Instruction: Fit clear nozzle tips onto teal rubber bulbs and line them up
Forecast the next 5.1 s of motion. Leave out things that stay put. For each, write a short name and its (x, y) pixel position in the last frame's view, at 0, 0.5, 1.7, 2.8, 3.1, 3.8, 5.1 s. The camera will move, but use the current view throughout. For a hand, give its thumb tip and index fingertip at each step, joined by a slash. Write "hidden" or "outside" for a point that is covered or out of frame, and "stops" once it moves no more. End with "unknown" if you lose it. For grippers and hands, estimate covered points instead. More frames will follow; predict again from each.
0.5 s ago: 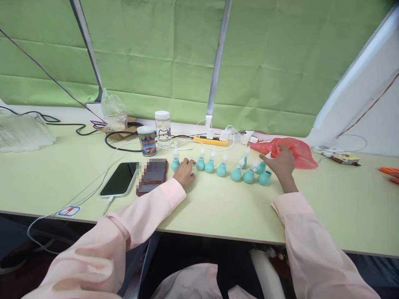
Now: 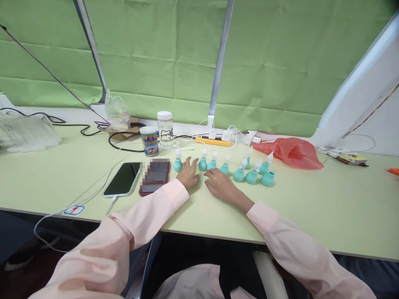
teal rubber bulb: (203, 164) (203, 164) (203, 164) (204, 173) hidden hidden hidden
clear plastic nozzle: (204, 154) (204, 154) (204, 154) (209, 186) (207, 189) stops
left hand: (196, 175)/(198, 159) (198, 173)/(199, 160) (195, 166)/(196, 166) (201, 173)/(199, 170) (210, 181)/(212, 176) (212, 177)/(212, 176) (210, 170)/(212, 170)
right hand: (207, 181)/(204, 177) (212, 180)/(206, 180) (213, 182)/(207, 183) (217, 183)/(213, 184) (217, 177)/(214, 177) (215, 174)/(215, 171) (216, 175)/(216, 163)

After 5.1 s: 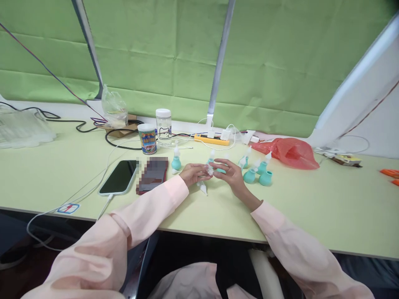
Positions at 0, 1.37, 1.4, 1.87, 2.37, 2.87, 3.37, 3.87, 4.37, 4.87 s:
teal rubber bulb: (266, 179) (266, 179) (266, 179) (266, 179) (264, 179) (280, 161) (216, 187) (215, 189) (215, 191) (219, 182)
clear nozzle base: (209, 169) (193, 150) (193, 150) (193, 158) (192, 157) (201, 169) (206, 178) (207, 185) (208, 187) (211, 177)
left hand: (208, 168)/(211, 168) (191, 147)/(196, 141) (191, 147)/(196, 141) (196, 155)/(198, 148) (194, 153)/(200, 150) (206, 164)/(210, 157) (207, 169)/(213, 166) (206, 178)/(211, 177) (205, 183)/(211, 181) (199, 162)/(199, 168)
right hand: (215, 174)/(215, 162) (198, 160)/(199, 153) (197, 160)/(199, 154) (229, 144)/(233, 139) (263, 173)/(268, 171) (267, 159)/(276, 156) (215, 189)/(215, 187) (215, 191)/(216, 189) (214, 197)/(216, 197) (213, 189)/(216, 188)

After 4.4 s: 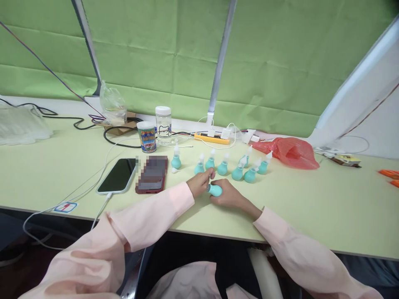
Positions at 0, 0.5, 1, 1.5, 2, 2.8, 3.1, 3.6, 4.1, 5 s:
teal rubber bulb: (216, 190) (220, 182) (220, 184) (221, 183) (222, 182) (223, 182) (224, 183) (221, 185) (221, 186) (222, 189)
clear nozzle base: (209, 187) (212, 176) (212, 177) (213, 177) (215, 175) (216, 175) (216, 177) (214, 182) (214, 182) (216, 187)
translucent white nozzle tip: (175, 170) hidden hidden hidden (210, 167) (210, 169) (209, 172) (207, 176) (207, 176) (209, 179)
left hand: (206, 182)/(213, 181) (200, 161)/(200, 167) (179, 171)/(182, 170) (180, 172)/(183, 173) (210, 160)/(207, 162) (213, 169)/(211, 167) (213, 172)/(213, 173) (212, 181)/(212, 178) (213, 179)/(211, 178) (219, 185)/(205, 193)
right hand: (215, 197)/(217, 197) (214, 188)/(217, 188) (214, 189)/(221, 189) (215, 188)/(222, 188) (217, 186)/(223, 186) (218, 186)/(223, 187) (218, 187)/(222, 188) (218, 191)/(223, 191) (216, 194)/(221, 196) (216, 189)/(219, 192)

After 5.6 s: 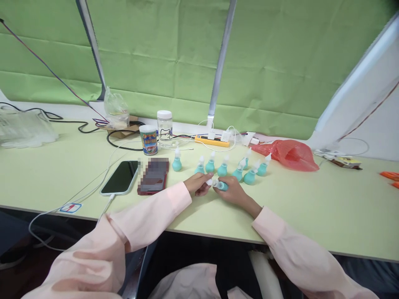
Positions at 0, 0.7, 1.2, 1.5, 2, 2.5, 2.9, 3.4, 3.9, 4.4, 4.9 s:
clear nozzle base: (216, 184) (215, 184) (214, 186) (213, 184) (213, 183) (214, 182) (214, 181) (214, 178) (214, 179) (212, 188) (210, 191)
left hand: (214, 172)/(208, 187) (210, 190)/(206, 182) (217, 188)/(212, 185) (214, 183)/(214, 181) (212, 182)/(210, 186) (212, 182)/(209, 185) (211, 181)/(210, 181) (208, 173)/(208, 172) (201, 182)/(198, 182) (218, 194)/(209, 188) (217, 184)/(207, 197)
right hand: (217, 187)/(219, 190) (215, 188)/(218, 187) (215, 190)/(216, 186) (214, 188)/(216, 186) (214, 186)/(217, 185) (217, 185)/(219, 185) (216, 185)/(219, 185) (214, 183)/(221, 188) (215, 184)/(219, 185) (213, 193)/(215, 194) (209, 201)/(207, 197)

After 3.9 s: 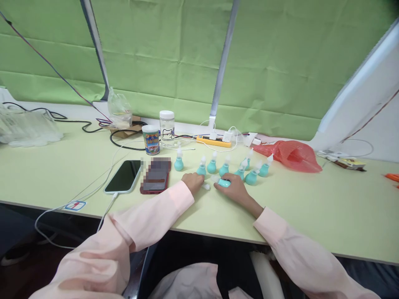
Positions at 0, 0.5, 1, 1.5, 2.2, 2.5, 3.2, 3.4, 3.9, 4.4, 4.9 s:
teal rubber bulb: (224, 183) (222, 190) (220, 192) (226, 180) (225, 179) (254, 186) (254, 182) stops
teal rubber bulb: (201, 170) (201, 170) (201, 170) (201, 170) (201, 170) (201, 170) (201, 170) (203, 170) (204, 169) (202, 163) (219, 175)
clear nozzle base: (216, 179) (214, 188) (212, 191) (203, 171) (197, 180) hidden hidden hidden hidden hidden hidden
clear plastic nozzle: (203, 160) (203, 160) (203, 160) (203, 160) (203, 160) (203, 160) (203, 160) (203, 160) (208, 159) (206, 152) (212, 162)
left hand: (203, 182)/(200, 182) (220, 194)/(211, 188) (219, 184)/(209, 197) (210, 171)/(200, 175) (200, 183)/(193, 179) (202, 177)/(194, 175) (206, 170)/(200, 160) (205, 170)/(199, 163) (208, 171)/(203, 154) (205, 172)/(208, 165) (216, 179)/(217, 167)
right hand: (217, 184)/(221, 185) (215, 193)/(217, 194) (212, 200)/(209, 197) (218, 181)/(219, 182) (221, 175)/(225, 178) (244, 181)/(254, 183) (251, 177)/(254, 177) (249, 177)/(251, 176) (248, 162)/(250, 164) (233, 170)/(233, 169) (219, 184)/(219, 170)

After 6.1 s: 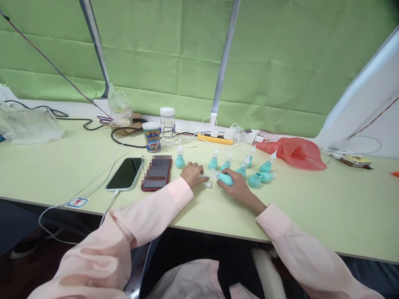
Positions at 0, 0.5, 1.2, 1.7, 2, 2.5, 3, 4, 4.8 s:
teal rubber bulb: (225, 179) (225, 178) (224, 183) (221, 184) (222, 184) (223, 184) (228, 179) (220, 186) (228, 176)
clear plastic nozzle: (214, 173) (216, 169) (216, 170) (216, 170) (216, 170) (217, 171) (222, 168) (210, 183) (202, 177)
left hand: (210, 178)/(203, 175) (216, 174)/(213, 172) (216, 175)/(214, 172) (215, 174)/(215, 175) (214, 174)/(214, 175) (214, 173)/(213, 175) (211, 166)/(210, 169) (215, 174)/(205, 185) (207, 164)/(199, 171)
right hand: (219, 182)/(221, 178) (219, 179)/(219, 179) (218, 180)/(217, 181) (218, 177)/(216, 183) (218, 177)/(218, 184) (218, 178)/(218, 184) (224, 171)/(223, 179) (213, 190)/(213, 190) (222, 176)/(224, 176)

